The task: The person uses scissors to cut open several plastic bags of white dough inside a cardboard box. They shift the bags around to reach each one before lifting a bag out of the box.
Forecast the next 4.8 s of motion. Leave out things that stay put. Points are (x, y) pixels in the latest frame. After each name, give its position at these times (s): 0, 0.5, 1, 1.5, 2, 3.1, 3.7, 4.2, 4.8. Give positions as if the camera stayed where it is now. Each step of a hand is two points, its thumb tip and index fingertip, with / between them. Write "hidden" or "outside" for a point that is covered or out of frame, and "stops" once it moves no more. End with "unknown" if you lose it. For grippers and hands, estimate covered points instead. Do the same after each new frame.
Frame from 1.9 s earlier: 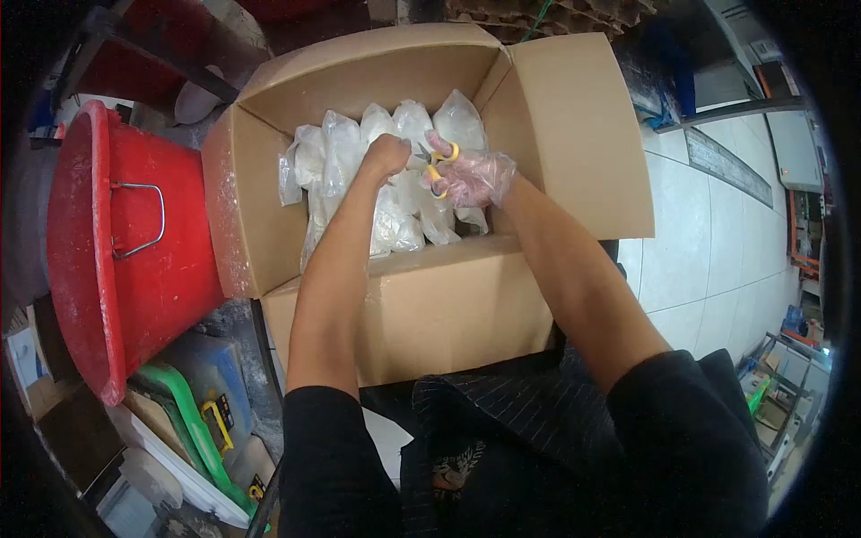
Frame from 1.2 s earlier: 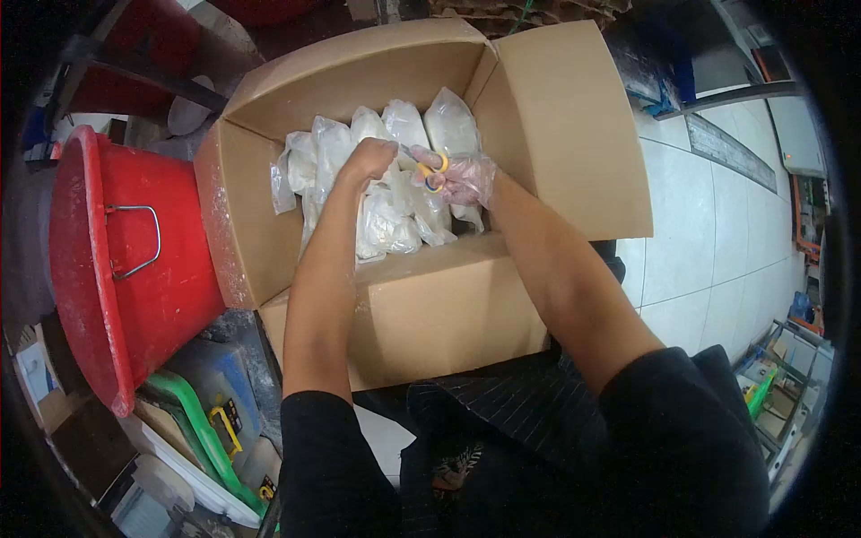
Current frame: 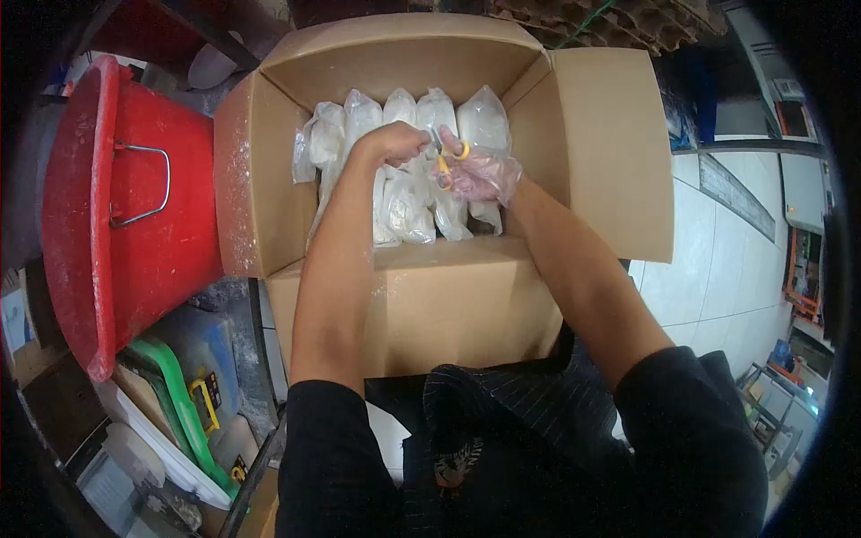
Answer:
yellow-handled scissors: (445, 152) (445, 148) (452, 142) (451, 144) (448, 138) (483, 226) (480, 219) (494, 189) (477, 163)
plastic bag of white dough: (484, 121) (484, 121) (484, 121) (484, 121) (484, 121) (483, 122) (470, 124) (472, 123) (468, 112)
left hand: (429, 142)/(421, 153) (432, 145)/(422, 155) (434, 117)/(420, 125) (434, 117)/(426, 123) (433, 120)/(421, 126) (499, 164)/(493, 167) (462, 124)/(447, 132) (476, 152)/(465, 166) (462, 136)/(454, 147)
right hand: (449, 132)/(440, 174) (444, 125)/(440, 160) (451, 124)/(450, 154) (450, 129)/(453, 154) (445, 124)/(443, 151) (491, 227)/(500, 219) (490, 221)/(493, 209) (480, 191)/(492, 206) (486, 137)/(466, 175)

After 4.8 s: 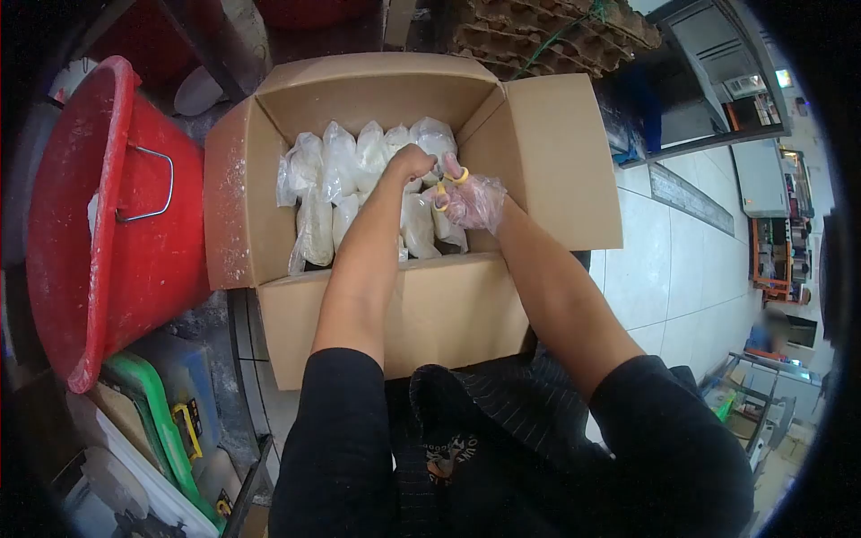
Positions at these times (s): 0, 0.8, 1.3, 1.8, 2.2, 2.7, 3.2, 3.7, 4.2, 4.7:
yellow-handled scissors: (445, 182) (447, 179) (446, 172) (443, 155) (444, 144) (483, 142) (467, 145) (496, 122) (408, 162) (405, 183)
plastic bag of white dough: (418, 226) (418, 226) (418, 226) (418, 226) (418, 226) (421, 236) (417, 203) (432, 168) (349, 157) (353, 173)
left hand: (429, 162)/(422, 172) (428, 158)/(423, 167) (424, 167)/(419, 174) (424, 175)/(417, 181) (428, 184)/(418, 189) (426, 242)/(411, 242) (402, 186)/(391, 197) (409, 143)/(405, 163) (338, 141)/(325, 148) (348, 212)/(334, 221)
right hand: (452, 158)/(436, 193) (445, 157)/(442, 191) (431, 161)/(438, 180) (426, 142)/(438, 161) (428, 137)/(438, 152) (464, 148)/(476, 164) (458, 157)/(465, 159) (468, 121)/(458, 131) (386, 171)/(393, 168) (392, 186)/(384, 193)

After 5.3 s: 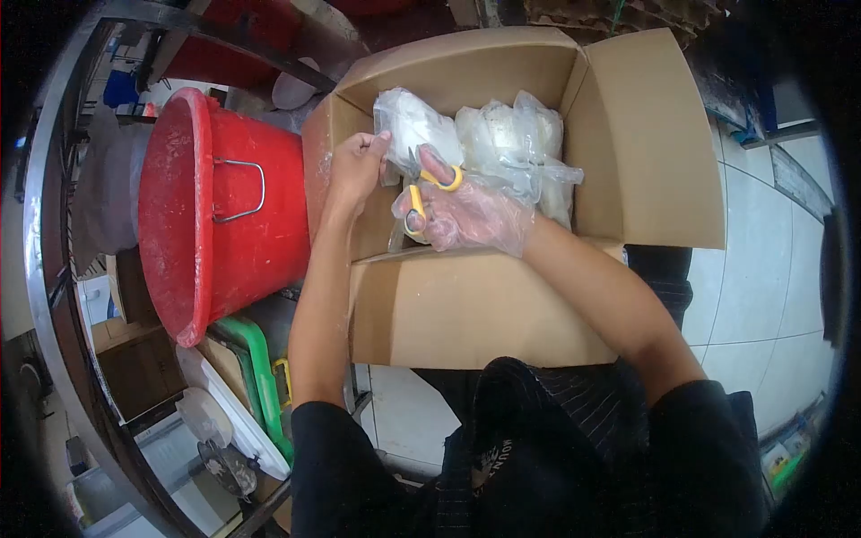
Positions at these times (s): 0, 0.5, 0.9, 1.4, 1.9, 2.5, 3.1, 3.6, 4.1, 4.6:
yellow-handled scissors: (422, 186) (413, 178) (414, 171) (405, 171) (404, 173) (410, 152) (412, 126) (461, 109) (453, 107) (392, 3)
plastic bag of white dough: (420, 134) (416, 133) (407, 132) (405, 130) (407, 132) (396, 131) (398, 140) (406, 139) (415, 143) (342, 106)
left hand: (389, 135)/(388, 152) (379, 128)/(379, 144) (378, 133)/(379, 151) (378, 135)/(379, 150) (382, 136)/(382, 152) (383, 138)/(390, 147) (392, 152)/(398, 161) (380, 162)/(385, 173) (347, 164)/(358, 177) (336, 224)/(343, 210)
right hand: (431, 150)/(416, 211) (410, 143)/(408, 187) (409, 144)/(408, 196) (405, 144)/(395, 193) (393, 146)/(384, 177) (404, 127)/(406, 169) (390, 112)/(408, 140) (435, 140)/(447, 124) (463, 126)/(463, 127) (363, 26)/(389, 32)

